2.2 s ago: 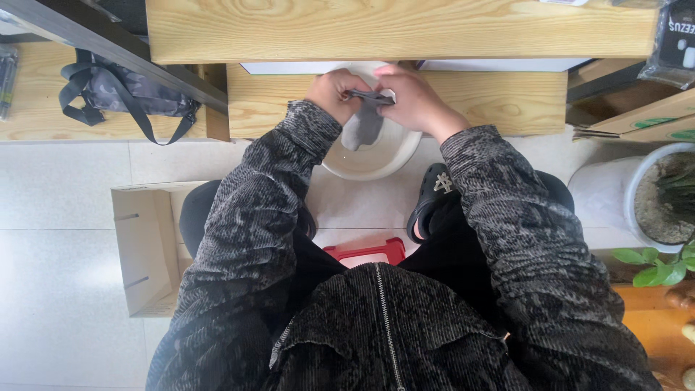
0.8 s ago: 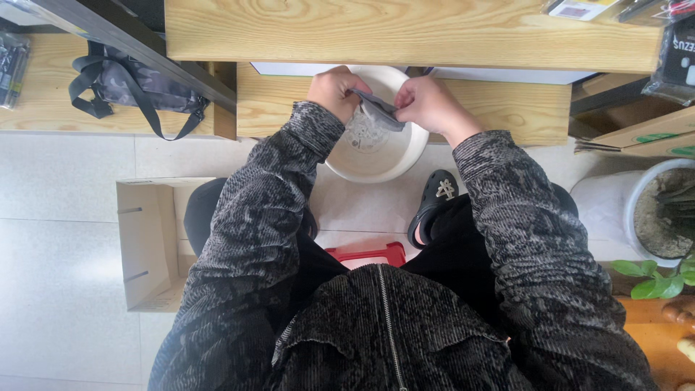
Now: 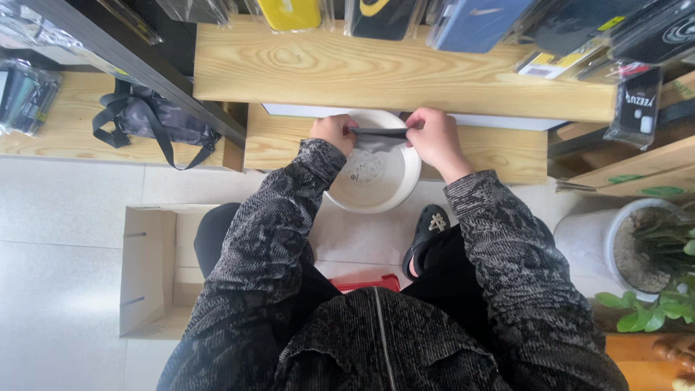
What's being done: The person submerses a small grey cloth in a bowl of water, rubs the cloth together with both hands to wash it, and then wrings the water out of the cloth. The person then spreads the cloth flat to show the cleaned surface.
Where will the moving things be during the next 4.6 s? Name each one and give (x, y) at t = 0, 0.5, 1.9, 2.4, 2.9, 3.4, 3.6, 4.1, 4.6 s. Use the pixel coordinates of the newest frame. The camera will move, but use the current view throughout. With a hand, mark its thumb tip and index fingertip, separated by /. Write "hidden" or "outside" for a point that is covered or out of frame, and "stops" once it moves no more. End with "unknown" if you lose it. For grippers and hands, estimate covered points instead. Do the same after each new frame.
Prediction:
small grey cloth: (378, 139) (377, 146) (370, 139) (372, 147) (386, 131) (384, 154) (383, 154) (379, 156) (376, 157)
left hand: (351, 137)/(357, 129) (361, 130)/(361, 129) (354, 146)/(342, 125) (376, 139)/(369, 130) (364, 150)/(363, 115) (379, 145)/(375, 147) (369, 151)/(368, 153) (364, 165)/(363, 168) (370, 169)/(377, 145)
right hand: (415, 132)/(407, 126) (399, 138)/(395, 128) (384, 137)/(382, 136) (375, 133)/(381, 112) (379, 154)/(378, 146) (371, 174)/(385, 171) (367, 164)/(378, 159) (373, 164)/(377, 160) (378, 170)/(383, 167)

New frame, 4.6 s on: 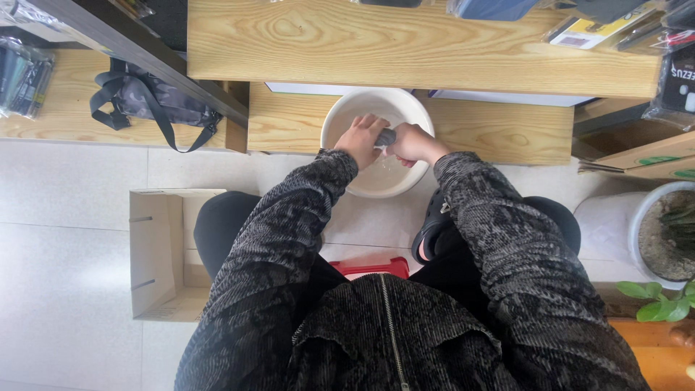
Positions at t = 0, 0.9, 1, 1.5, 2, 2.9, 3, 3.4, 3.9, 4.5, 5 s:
small grey cloth: (384, 138) (380, 135) (379, 135) (377, 133) (405, 142) (381, 127) (380, 126) (381, 118) (380, 126) (378, 134) (383, 128)
left hand: (377, 150)/(385, 125) (377, 140)/(377, 137) (377, 141)/(375, 141) (379, 151)/(373, 153) (398, 155)/(406, 132) (388, 144)/(388, 141) (388, 139)/(389, 141) (389, 132)/(381, 138) (403, 139)/(412, 122) (375, 140)/(372, 140) (394, 144)/(381, 139)
right hand: (386, 152)/(392, 148) (387, 137)/(390, 144) (387, 136)/(391, 141) (383, 128)/(388, 133) (391, 170)/(400, 161) (383, 132)/(393, 122) (382, 131)/(393, 120) (391, 119)/(396, 116) (385, 169)/(404, 159) (380, 132)/(390, 133) (397, 115)/(396, 120)

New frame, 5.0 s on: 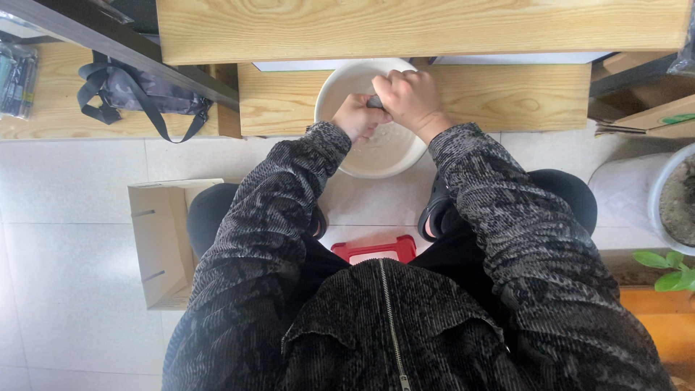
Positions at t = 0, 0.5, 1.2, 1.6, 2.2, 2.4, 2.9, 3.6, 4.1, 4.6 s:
small grey cloth: (376, 102) (375, 94) (381, 93) (388, 106) (406, 95) (389, 106) (403, 125) (381, 69) (391, 91) (409, 75)
left hand: (389, 119)/(374, 115) (377, 82)/(365, 113) (383, 87)/(369, 97) (371, 105)/(361, 95) (388, 106)/(371, 90) (361, 57)/(387, 77) (388, 123)/(402, 117) (360, 70)/(340, 71) (379, 86)/(380, 80) (409, 143)/(427, 114)
right hand: (391, 87)/(390, 93) (379, 104)/(386, 95) (385, 113)/(391, 84) (409, 101)/(411, 107) (407, 60)/(409, 52) (397, 56)/(396, 36) (400, 81)/(401, 63) (406, 80)/(417, 72) (417, 80)/(429, 9) (388, 116)/(393, 96)

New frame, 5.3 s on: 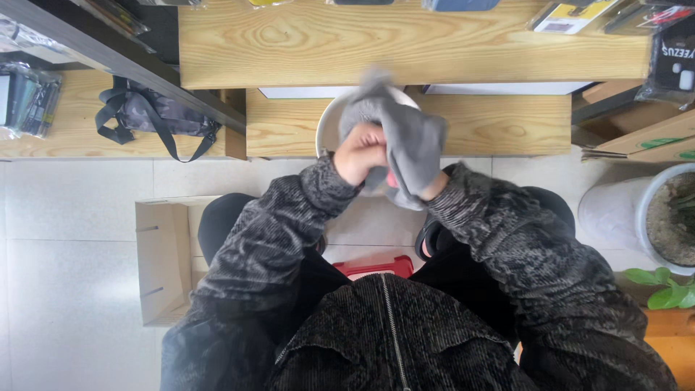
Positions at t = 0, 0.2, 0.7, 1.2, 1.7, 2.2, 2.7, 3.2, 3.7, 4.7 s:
small grey cloth: (402, 130) (396, 130) (390, 100) (301, 105) (352, 118) (298, 129) (290, 113) (316, 117) (269, 113) (323, 125)
white plastic basin: (371, 141) (371, 141) (371, 141) (371, 141) (371, 141) (370, 141) (374, 146) (376, 150) (384, 145) (533, 172)
left hand: (401, 160)/(400, 164) (387, 139)/(387, 147) (249, 57)/(238, 44) (213, 83)/(213, 80) (268, 94)/(263, 83) (292, 118)/(293, 123) (274, 118)/(276, 113) (315, 104)/(316, 103) (264, 104)/(257, 109) (316, 143)/(318, 135)
right hand: (367, 143)/(367, 139) (366, 144)/(364, 137) (370, 121)/(365, 108) (302, 120)/(306, 117) (339, 127)/(327, 114) (416, 121)/(415, 119) (417, 155)/(417, 150) (420, 157)/(419, 152) (428, 163)/(430, 160) (587, 231)/(590, 243)

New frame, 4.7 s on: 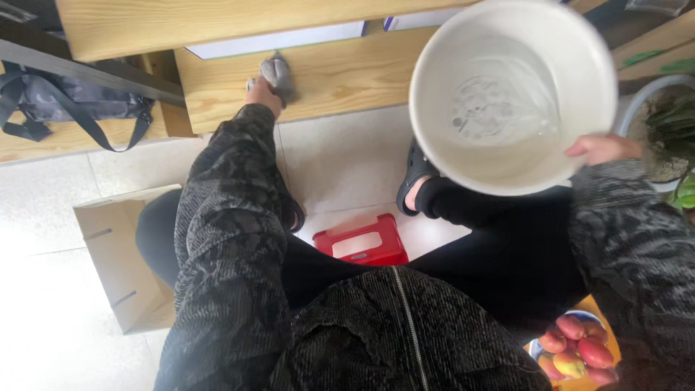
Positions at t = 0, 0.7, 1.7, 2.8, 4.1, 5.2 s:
small grey cloth: (276, 76) (371, 90) (259, 98) (297, 79) (298, 45) (342, 70)
white plastic basin: (511, 98) (579, 95) (503, 158) (522, 148) hidden hidden
left hand: (272, 99)/(272, 90) (356, 92)/(354, 81) (232, 91)/(214, 80) (258, 47)/(280, 68) (257, 34)/(256, 30) (259, 64)/(261, 57)
right hand: (569, 154)/(571, 166) (609, 178)/(596, 160) (500, 211)/(506, 204) (568, 121)/(594, 113) (359, 16)/(363, 7) (411, 44)/(411, 31)

